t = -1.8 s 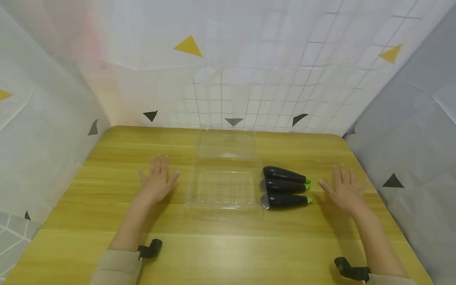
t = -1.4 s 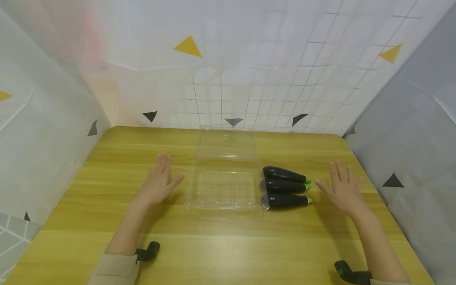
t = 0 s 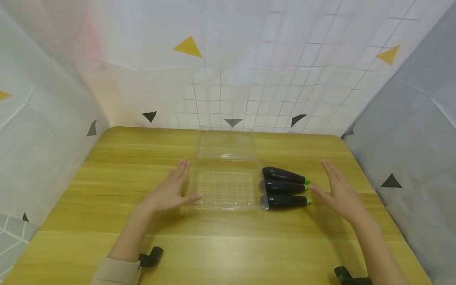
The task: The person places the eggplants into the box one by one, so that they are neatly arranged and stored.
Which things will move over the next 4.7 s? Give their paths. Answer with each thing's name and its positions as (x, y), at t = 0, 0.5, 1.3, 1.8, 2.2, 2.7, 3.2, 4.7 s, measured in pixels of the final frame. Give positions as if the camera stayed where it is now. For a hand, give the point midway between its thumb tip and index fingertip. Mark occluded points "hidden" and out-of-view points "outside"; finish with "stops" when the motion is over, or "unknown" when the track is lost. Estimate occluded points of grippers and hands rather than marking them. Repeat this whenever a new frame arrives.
dark purple eggplant: (285, 202) (285, 202) (285, 202) (285, 202) (285, 202) (285, 202) (285, 201) (297, 190)
right hand: (322, 174) (317, 177) (305, 186) (301, 189) (299, 192) (296, 198) (292, 202) (307, 194)

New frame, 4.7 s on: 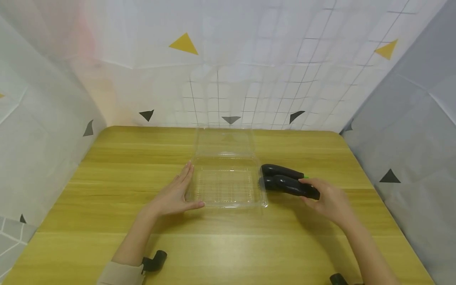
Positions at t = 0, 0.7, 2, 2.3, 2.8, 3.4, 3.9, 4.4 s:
dark purple eggplant: (296, 187) (293, 179) (272, 170) (264, 169) (254, 169) (244, 171) (235, 171) (230, 172)
right hand: (306, 191) (299, 182) (281, 174) (274, 173) (264, 173) (254, 174) (245, 173) (240, 173)

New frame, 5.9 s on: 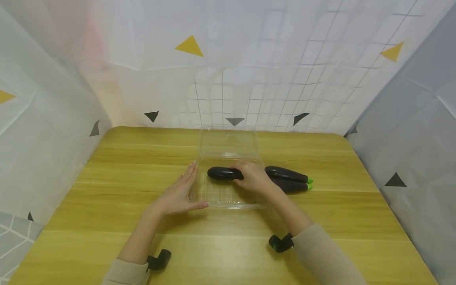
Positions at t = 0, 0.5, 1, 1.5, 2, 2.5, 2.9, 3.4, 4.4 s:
right hand: (236, 174) (237, 172) (245, 172) (258, 174) (275, 176) (286, 177) (293, 178) (298, 179) (295, 187)

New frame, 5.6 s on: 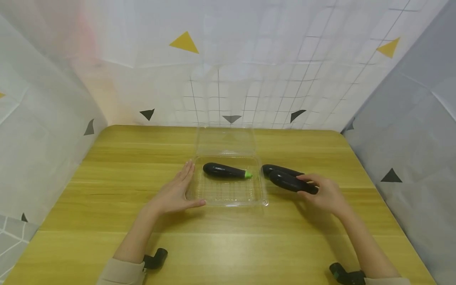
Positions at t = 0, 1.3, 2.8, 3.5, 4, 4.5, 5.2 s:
dark purple eggplant: (294, 183) (269, 168) (236, 172) (222, 182) stops
right hand: (303, 187) (280, 174) (246, 176) (233, 184) (233, 186) (236, 183) (242, 183)

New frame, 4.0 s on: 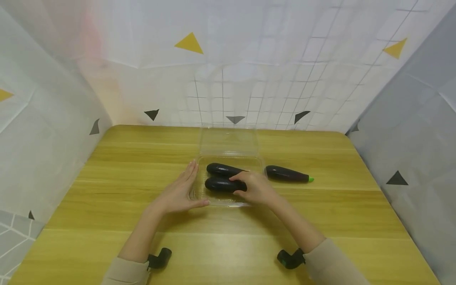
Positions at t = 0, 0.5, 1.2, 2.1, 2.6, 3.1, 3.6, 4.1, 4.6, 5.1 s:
right hand: (236, 187) (239, 184) (245, 184) (263, 183) (269, 182) (282, 182) (291, 179) (295, 177) stops

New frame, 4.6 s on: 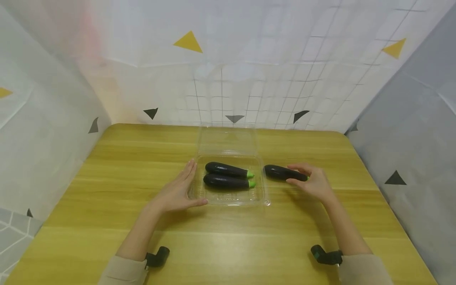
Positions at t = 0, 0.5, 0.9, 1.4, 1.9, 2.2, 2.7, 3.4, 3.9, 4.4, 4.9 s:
dark purple eggplant: (286, 173) (286, 172) (285, 174) (289, 165) (281, 161) (275, 161) (258, 167) (236, 177) (229, 185) (227, 191) (226, 194)
right hand: (292, 174) (293, 174) (293, 176) (298, 170) (292, 165) (285, 166) (269, 172) (247, 181) (240, 187) (237, 192) (238, 192)

